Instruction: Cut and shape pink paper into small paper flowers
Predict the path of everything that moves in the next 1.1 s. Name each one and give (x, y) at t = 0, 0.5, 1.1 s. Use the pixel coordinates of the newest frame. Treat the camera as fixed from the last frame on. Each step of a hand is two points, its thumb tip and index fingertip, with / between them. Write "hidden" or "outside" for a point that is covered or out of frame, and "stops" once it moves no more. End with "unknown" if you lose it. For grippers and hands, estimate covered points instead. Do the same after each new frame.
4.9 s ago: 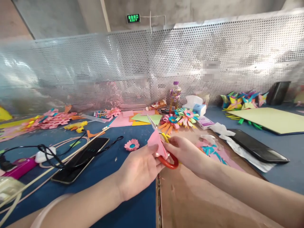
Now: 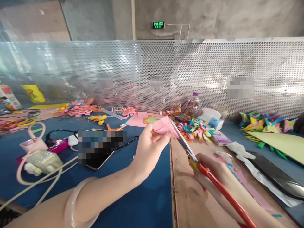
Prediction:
right hand: (197, 175)/(198, 176) (193, 170)/(201, 180) (193, 171)/(203, 180)

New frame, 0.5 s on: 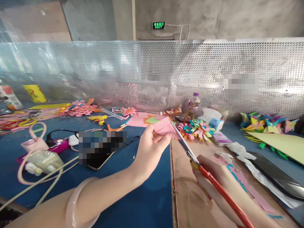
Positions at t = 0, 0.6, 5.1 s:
left hand: (172, 135)/(167, 126) (172, 135)/(168, 127) (169, 129)/(169, 134)

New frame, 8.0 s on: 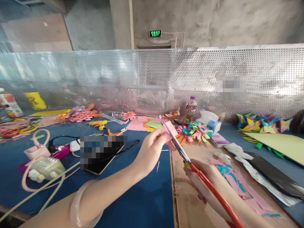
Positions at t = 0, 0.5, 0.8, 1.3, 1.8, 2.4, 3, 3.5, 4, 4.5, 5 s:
scissors with red and yellow handles: (190, 164) (189, 165) (190, 165) (190, 166) (190, 167) (182, 175) (156, 192) stops
folded pink paper piece: (169, 130) (169, 130) (168, 131) (169, 132) (168, 134) (138, 118) (143, 119) (146, 121) (148, 123) (150, 123) (151, 124)
long thin pink paper sliver: (165, 151) (165, 151) (165, 151) (165, 151) (165, 151) (165, 151) (165, 151) (165, 151) (157, 151) (162, 151) (163, 151)
short thin pink paper sliver: (158, 167) (158, 167) (158, 167) (158, 167) (158, 167) (158, 167) (158, 167) (161, 164) (164, 161) (166, 159) (166, 159)
small rectangular pink paper offcut: hidden hidden hidden hidden hidden (160, 144) (160, 144) (160, 144) (160, 148) (162, 153) (164, 154)
left hand: (167, 133)/(171, 140) (168, 133)/(175, 138) (168, 134)/(174, 139) (168, 134)/(174, 141) (169, 135)/(174, 143) (142, 118)/(143, 125) (147, 121)/(147, 127) (149, 124)/(149, 131) (151, 126)/(151, 132) stops
right hand: (186, 170)/(194, 181) (185, 170)/(195, 182) (186, 170)/(195, 183) (187, 171)/(197, 184) (186, 172)/(195, 185) (185, 182)/(196, 193) (161, 174)/(167, 172) (157, 153)/(160, 140) (161, 156)/(160, 148) (168, 154)/(160, 151) (170, 158)/(164, 156)

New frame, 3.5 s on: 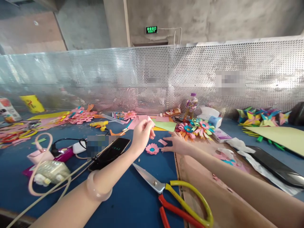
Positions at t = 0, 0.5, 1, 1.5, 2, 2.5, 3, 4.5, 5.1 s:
folded pink paper piece: (149, 120) (152, 122) (153, 122) (154, 123) (154, 123) (154, 123) (154, 123) (156, 125) (160, 128)
long thin pink paper sliver: (161, 148) (163, 150) (167, 150) (168, 151) hidden hidden hidden hidden hidden
short thin pink paper sliver: (167, 161) (169, 159) (170, 157) (170, 157) (170, 156) (174, 158) (174, 159) (170, 155) hidden
small rectangular pink paper offcut: (163, 142) (164, 146) (167, 151) (169, 152) (173, 153) (173, 151) (173, 152) (174, 149) (202, 147)
left hand: (153, 123)/(153, 129) (154, 124)/(154, 131) (155, 125)/(155, 131) (156, 125)/(156, 132) (156, 125)/(156, 132) (157, 125)/(156, 132) (157, 126)/(157, 132) (159, 127)/(158, 134) (162, 130)/(161, 136)
right hand: (161, 151)/(163, 138) (166, 154)/(163, 146) (172, 152)/(164, 149) (174, 155)/(168, 154) (176, 154)/(170, 154) (173, 157)/(168, 152) (173, 160)/(166, 151) (175, 155)/(165, 147) (204, 153)/(194, 143)

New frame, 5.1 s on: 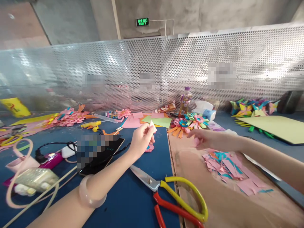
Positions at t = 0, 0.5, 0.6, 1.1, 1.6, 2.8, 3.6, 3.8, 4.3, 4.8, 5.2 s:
folded pink paper piece: (152, 125) (159, 130) (160, 132) (172, 145) (174, 146) (174, 145) (173, 150) (173, 148) (173, 145) (175, 145) (175, 148)
left hand: (155, 127)/(154, 134) (161, 131)/(160, 136) (163, 133)/(163, 137) (172, 143)/(174, 150) (172, 144)/(174, 147) (170, 147)/(174, 146) (172, 146)/(172, 147) (171, 145)/(171, 145) (173, 145)/(175, 144) (179, 146)/(177, 146) (178, 148)/(176, 148)
right hand: (198, 147)/(189, 138) (222, 150)/(219, 146) (216, 146)/(215, 147) (174, 147)/(174, 158) (178, 146)/(179, 155) (177, 147)/(176, 152) (176, 148)/(176, 153) (180, 150)/(177, 145) (179, 150)/(175, 149) (180, 146)/(178, 148) (180, 147)/(180, 147)

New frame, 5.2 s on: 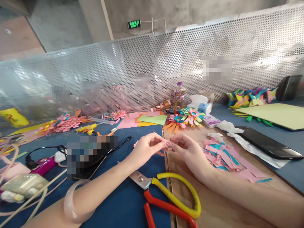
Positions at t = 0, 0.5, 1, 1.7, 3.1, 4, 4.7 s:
right hand: (169, 142)/(171, 142) (169, 143)/(169, 145) (168, 143)/(168, 145) (169, 142)/(169, 145) (168, 145)/(166, 149) (167, 144)/(164, 150) (165, 147)/(164, 154)

